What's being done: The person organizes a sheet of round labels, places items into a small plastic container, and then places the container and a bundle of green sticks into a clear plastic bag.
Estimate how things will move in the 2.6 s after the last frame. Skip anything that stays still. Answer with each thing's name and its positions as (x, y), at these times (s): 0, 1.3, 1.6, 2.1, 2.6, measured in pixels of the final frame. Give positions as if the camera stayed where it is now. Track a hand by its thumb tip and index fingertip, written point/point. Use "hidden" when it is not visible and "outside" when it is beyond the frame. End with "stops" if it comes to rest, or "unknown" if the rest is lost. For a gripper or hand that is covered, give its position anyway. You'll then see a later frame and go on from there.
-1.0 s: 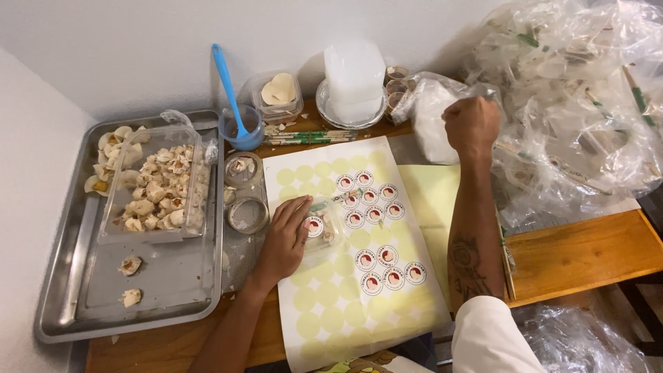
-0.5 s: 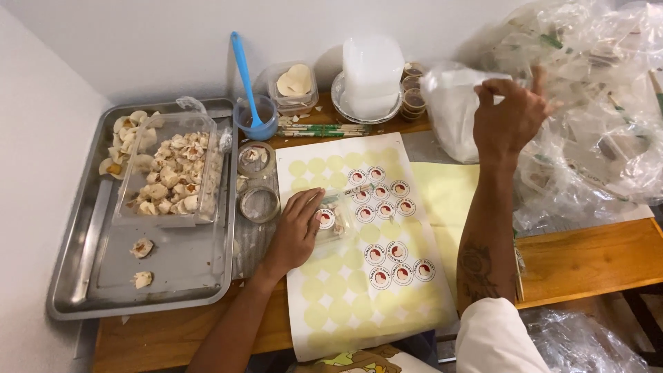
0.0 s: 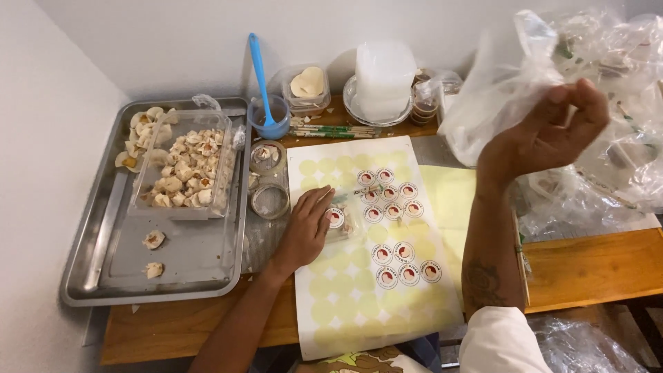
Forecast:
clear plastic bag: (502, 91) (337, 218) (345, 238) (349, 243) (339, 235)
left hand: (329, 214)/(334, 190) (289, 225)/(265, 161) (293, 239)/(272, 178) (309, 199)/(315, 193) (313, 210)/(318, 199)
right hand: (561, 87)/(577, 87) (387, 215)/(395, 201) (382, 230)/(386, 218) (358, 197)/(355, 191) (354, 207)/(347, 194)

